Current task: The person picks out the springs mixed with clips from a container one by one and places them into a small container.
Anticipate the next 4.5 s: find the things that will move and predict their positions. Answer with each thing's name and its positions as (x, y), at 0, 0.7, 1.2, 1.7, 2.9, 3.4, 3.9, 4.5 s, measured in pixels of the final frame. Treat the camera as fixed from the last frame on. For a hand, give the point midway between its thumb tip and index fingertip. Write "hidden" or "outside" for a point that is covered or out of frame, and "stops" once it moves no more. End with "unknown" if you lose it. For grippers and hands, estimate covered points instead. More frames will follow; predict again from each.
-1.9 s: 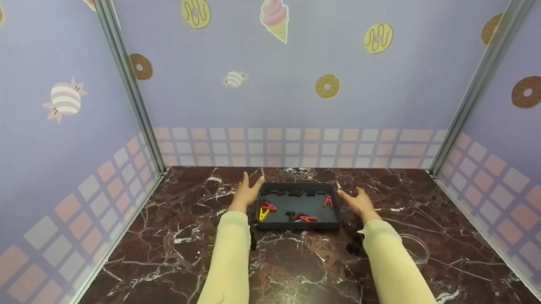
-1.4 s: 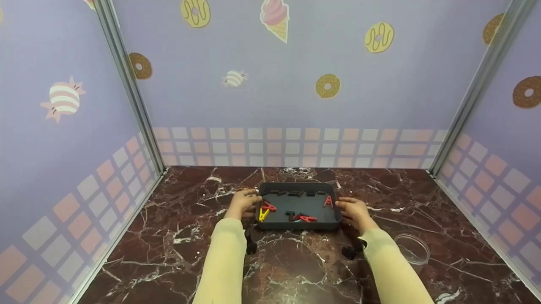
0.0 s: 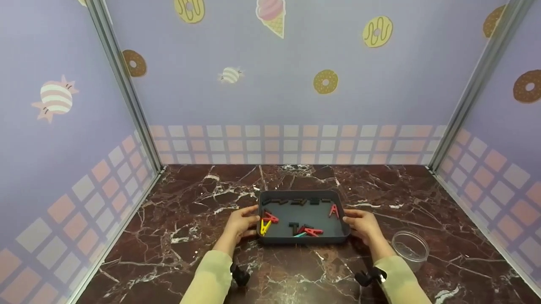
dark gray rectangular tray: (302, 217) (305, 232) (308, 240) stops
left hand: (256, 208) (256, 224) (258, 232) stops
right hand: (340, 211) (345, 226) (349, 235) (350, 236) (350, 235) (351, 229) (324, 230) (313, 245)

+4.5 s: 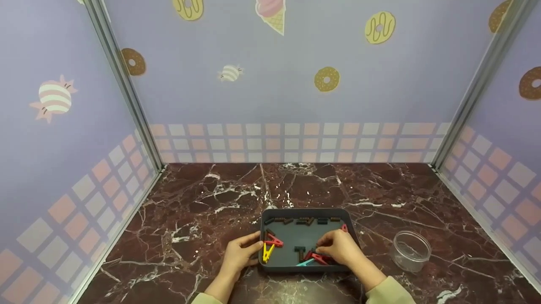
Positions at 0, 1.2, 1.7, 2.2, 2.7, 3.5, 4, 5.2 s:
small dark spring: (315, 250) (323, 242) (333, 238) (357, 230) (395, 229) (402, 244) (400, 244) hidden
right hand: (314, 245) (320, 242) (330, 235) (354, 225) (389, 227) (401, 238) (396, 230) (340, 216)

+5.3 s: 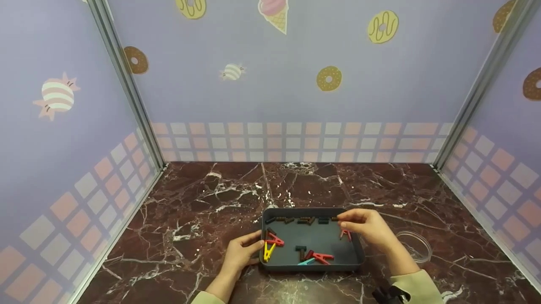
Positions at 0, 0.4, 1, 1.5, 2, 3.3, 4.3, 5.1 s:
small dark green spring: (301, 248) (301, 248) (301, 248) (301, 245) (301, 245) (327, 235) (409, 235) (408, 246)
right hand: (336, 218) (316, 227) (300, 241) (301, 240) (299, 240) (325, 231) (405, 232) (408, 243)

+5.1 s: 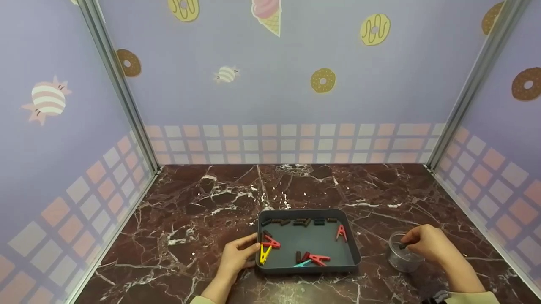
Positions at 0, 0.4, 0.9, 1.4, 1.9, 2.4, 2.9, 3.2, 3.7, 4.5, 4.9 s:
small dark red spring: (304, 256) (304, 256) (304, 256) (304, 256) (304, 256) (304, 256) (304, 255) (304, 254) (305, 253) (312, 244) (321, 241)
right hand: (403, 243) (403, 238) (393, 223) (362, 216) (326, 224) (307, 237) (301, 250) (303, 251) (304, 249) (307, 242) (317, 239)

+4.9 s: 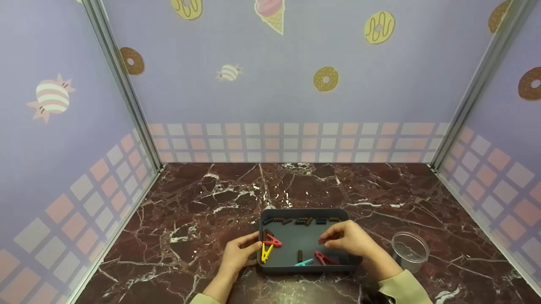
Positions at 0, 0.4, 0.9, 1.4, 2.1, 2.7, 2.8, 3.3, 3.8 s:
small dark red spring: (323, 241) (341, 236) (377, 230) (401, 236) (404, 245) (407, 249) (407, 249) hidden hidden
right hand: (319, 239) (338, 233) (372, 227) (399, 235) (403, 238) (387, 224) (382, 221) (355, 220) (326, 227)

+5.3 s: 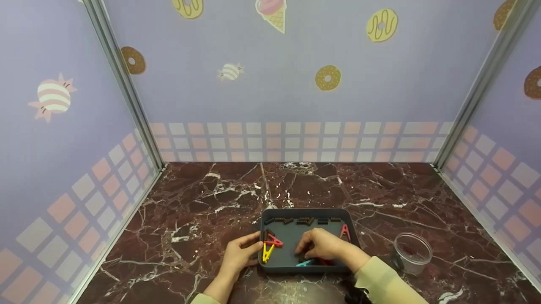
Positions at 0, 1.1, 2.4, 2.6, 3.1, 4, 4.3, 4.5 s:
small brown spring: (301, 256) (311, 247) (374, 233) (386, 234) (407, 241) hidden hidden hidden
right hand: (298, 251) (308, 244) (370, 231) (383, 231) (404, 239) (390, 228) (381, 223) (373, 220)

